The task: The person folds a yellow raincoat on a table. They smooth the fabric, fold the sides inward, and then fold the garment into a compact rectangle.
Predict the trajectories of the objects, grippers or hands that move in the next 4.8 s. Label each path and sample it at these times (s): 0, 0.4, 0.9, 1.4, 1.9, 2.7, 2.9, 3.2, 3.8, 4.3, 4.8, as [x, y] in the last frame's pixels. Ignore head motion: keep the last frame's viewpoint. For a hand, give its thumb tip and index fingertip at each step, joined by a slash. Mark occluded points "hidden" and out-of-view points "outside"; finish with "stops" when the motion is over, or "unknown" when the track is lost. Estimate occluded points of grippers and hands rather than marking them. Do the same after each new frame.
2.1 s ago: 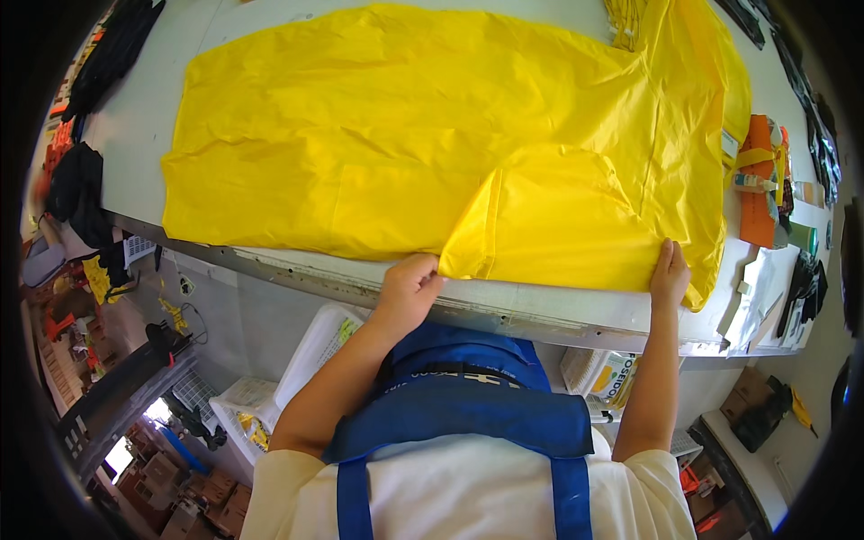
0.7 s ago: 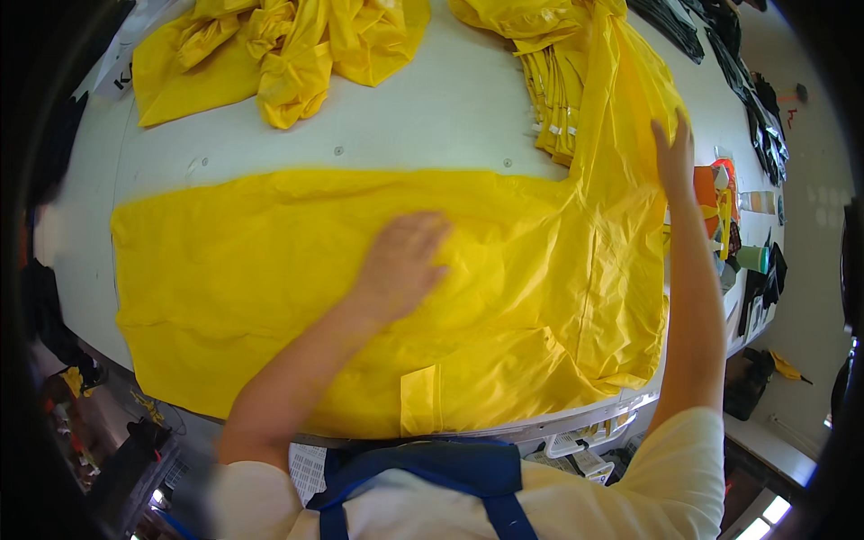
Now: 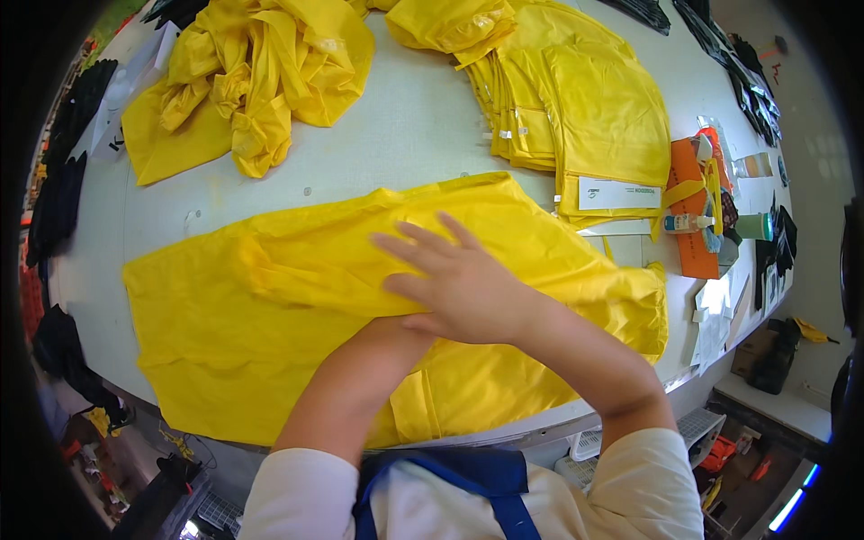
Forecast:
yellow raincoat: [391, 308] [401, 312] [425, 316] [398, 304] [401, 310] [398, 319] [403, 316] [407, 318] [480, 327] [454, 337] [413, 318]
small metal thread snips: hidden hidden hidden hidden hidden hidden hidden hidden hidden [704, 314] [542, 255]
left hand: [508, 265]/[515, 232] [373, 260]/[364, 228] [509, 189]/[501, 185] [498, 268]/[490, 254] [421, 263]/[414, 248] [509, 254]/[508, 248] [507, 264]/[502, 258] [507, 270]/[498, 262] [487, 257]/[482, 258] [498, 250]/[492, 247] [498, 249]/[494, 248]
right hand: [423, 315]/[399, 262] [607, 292]/[606, 283] [630, 320]/[624, 316] [528, 212]/[523, 201] [541, 212]/[531, 201] [533, 251]/[523, 240] [534, 248]/[525, 234] [535, 248]/[528, 234] [668, 285]/[671, 271] [697, 324]/[699, 315] [557, 269]/[547, 245]

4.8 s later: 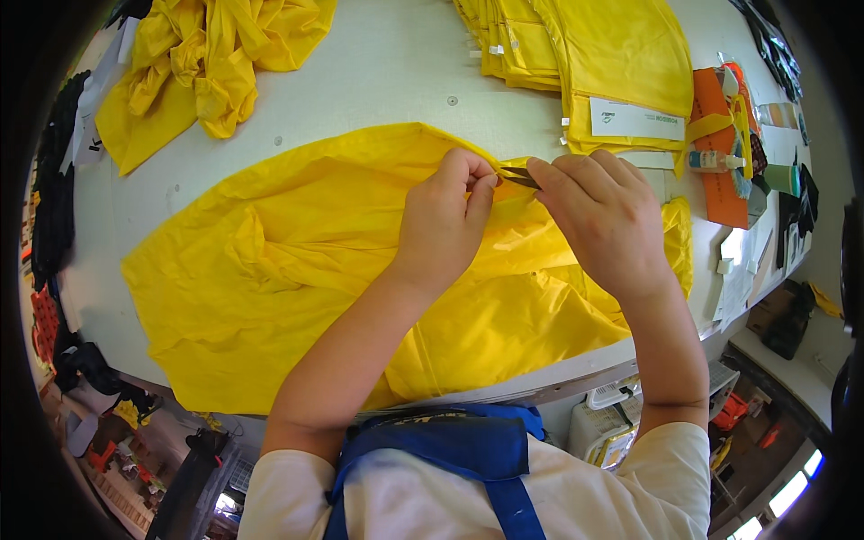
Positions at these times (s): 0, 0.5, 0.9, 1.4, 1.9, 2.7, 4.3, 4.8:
yellow raincoat: [391, 270] [390, 266] [390, 263] [392, 259] [432, 253] [305, 315] [340, 385] [358, 276]
small metal thread snips: [521, 175] [512, 174] [507, 171] [509, 164] [639, 134] stops
left hand: [488, 179]/[483, 178] [492, 180]/[483, 179] [490, 179]/[480, 178] [490, 173]/[481, 173] [511, 108]/[508, 95] [285, 300]/[256, 279] [394, 408]/[375, 425] [209, 232]/[200, 223]
right hand: [562, 201]/[546, 170] [552, 201]/[542, 175] [545, 196]/[543, 179] [544, 191]/[536, 169] [627, 179]/[641, 157] [328, 288]/[322, 242] [466, 321]/[509, 293] [500, 145]/[511, 106]

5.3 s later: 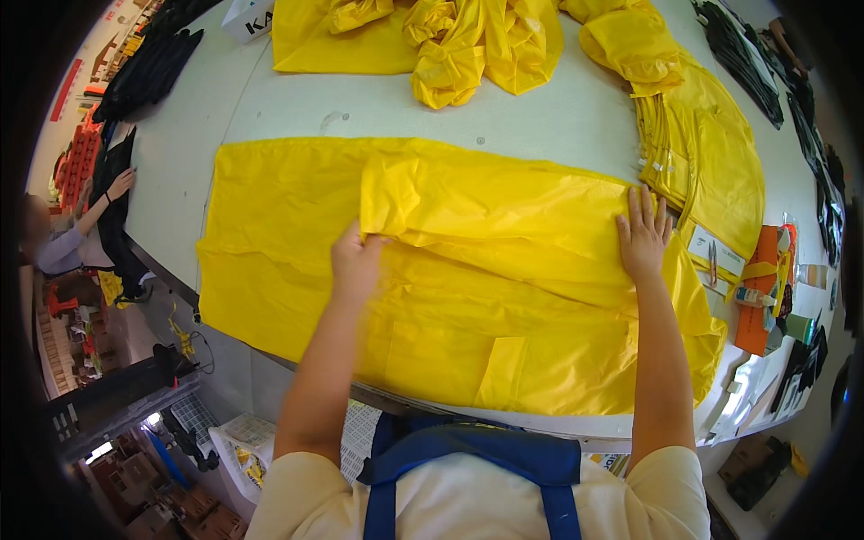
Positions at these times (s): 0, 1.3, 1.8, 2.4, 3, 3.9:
yellow raincoat: [452, 277] [446, 277] [435, 345] [505, 350] [456, 337] [426, 315]
left hand: [377, 232]/[382, 227] [386, 152]/[385, 135] [338, 372]/[334, 376] [397, 351]/[388, 317] [412, 351]/[405, 318] [510, 318]/[520, 291]
right hand: [622, 216]/[633, 190] [653, 208]/[647, 190] [619, 411]/[619, 406] [706, 336]/[703, 328] [539, 324]/[540, 282] [601, 294]/[606, 282]

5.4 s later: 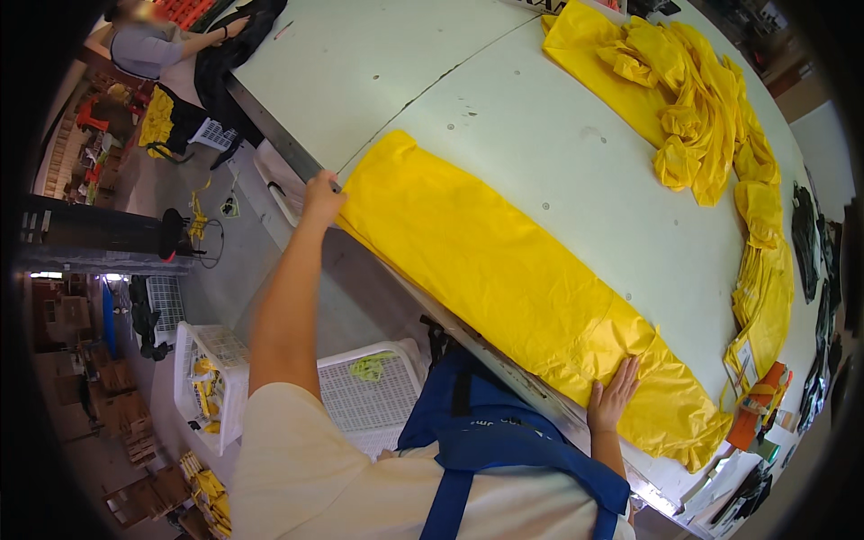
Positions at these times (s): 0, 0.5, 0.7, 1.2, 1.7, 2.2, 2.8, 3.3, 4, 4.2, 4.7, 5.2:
yellow raincoat: [527, 290] [535, 304] [540, 313] [555, 329] [724, 355] [682, 387] [644, 365] [623, 375] [632, 390] [626, 388] [654, 393] [674, 403]
small metal thread snips: [741, 374] [741, 374] [741, 374] [741, 374] [741, 374] [741, 374] [741, 374] [741, 374] [741, 374] [743, 367] [694, 456] [677, 462]
left hand: [347, 187]/[340, 179] [387, 141]/[371, 134] [348, 191]/[313, 178] [341, 211]/[349, 188] [749, 454]/[760, 441] [594, 430]/[641, 407] [537, 370]/[546, 353] [528, 361]/[541, 345] [571, 347]/[595, 318] [587, 341]/[610, 314] [686, 440]/[695, 440] [688, 433]/[692, 436]
right hand: [599, 380]/[628, 359] [592, 383]/[624, 362] [595, 388]/[637, 374] [548, 398]/[599, 369] [533, 383]/[546, 359] [551, 399]/[575, 364] [712, 410]/[722, 408] [682, 452]/[684, 453] [725, 414]/[735, 407] [734, 374]/[742, 368] [689, 460]/[689, 452] [672, 461]/[675, 457]

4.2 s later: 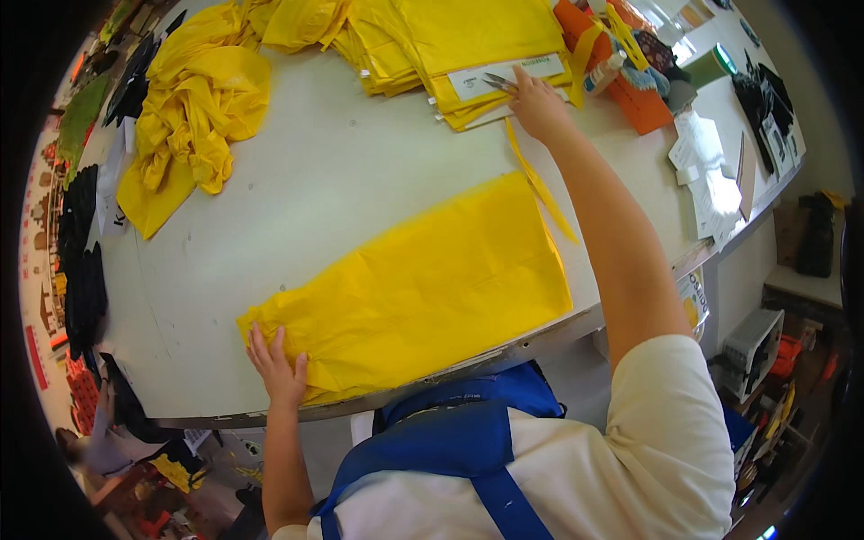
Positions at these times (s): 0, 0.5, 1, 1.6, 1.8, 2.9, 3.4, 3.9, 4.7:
yellow raincoat: [419, 294] [430, 274] [445, 262] [457, 254] [458, 265] [364, 318] [451, 275] [472, 264] [470, 252]
small metal thread snips: [505, 85] [590, 235] [578, 265] [536, 276] [586, 230] [601, 207] stops
left hand: [305, 351]/[283, 326] [531, 255]/[547, 234] [515, 251]/[524, 248] [508, 254]/[517, 246] [476, 280]/[485, 250] [276, 355]/[258, 340] [476, 346]/[434, 265] [413, 302]/[381, 246] [416, 239]/[389, 239]
right hand: [519, 98]/[520, 78] [594, 241]/[586, 231] [572, 272]/[574, 259] [538, 286]/[544, 278] [578, 244]/[591, 229] [350, 315]/[352, 275] [419, 268]/[385, 255] [443, 262]/[411, 250] [581, 243]/[593, 223]

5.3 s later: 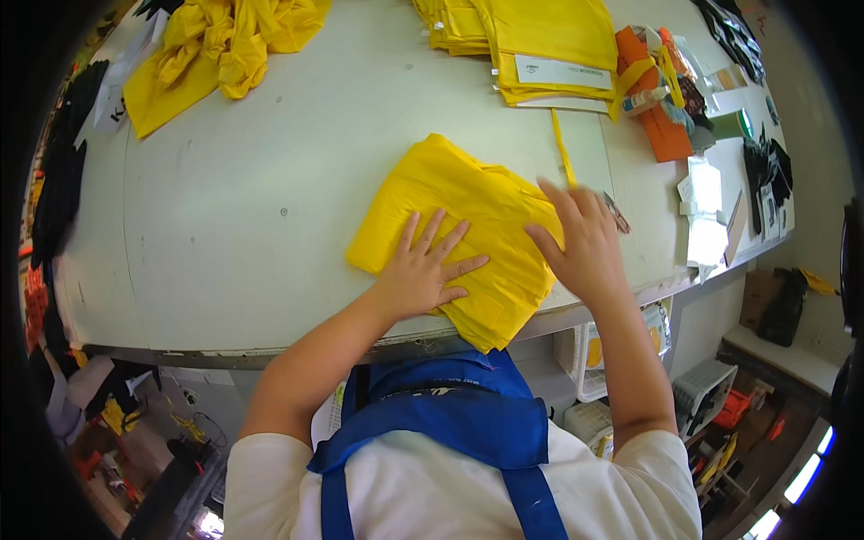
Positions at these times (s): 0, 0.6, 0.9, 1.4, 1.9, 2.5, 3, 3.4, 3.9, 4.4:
yellow raincoat: [459, 236] [470, 265] [469, 270] [467, 260] [575, 246] [561, 192] [499, 197] [476, 214] [455, 259] [472, 294]
yellow pouch with white label: [551, 40] [551, 40] [551, 40] [551, 40] [563, 39] [442, 148] [379, 198] [364, 190] [347, 199] [345, 213]
left hand: [469, 296]/[491, 263] [460, 314]/[463, 297] [466, 312]/[468, 302] [485, 313]/[493, 306] [503, 113]/[489, 104] [412, 244]/[402, 244] [432, 271]/[433, 251] [409, 261]/[401, 250] [374, 274]/[380, 238] [445, 264]/[441, 237]
right hand: [527, 225]/[542, 181] [515, 250]/[511, 224] [513, 271]/[508, 233] [473, 342]/[508, 282] [582, 296]/[589, 250] [574, 246]/[583, 199] [520, 250]/[526, 200] [523, 259]/[518, 202] [515, 286]/[500, 232] [474, 286]/[475, 222]

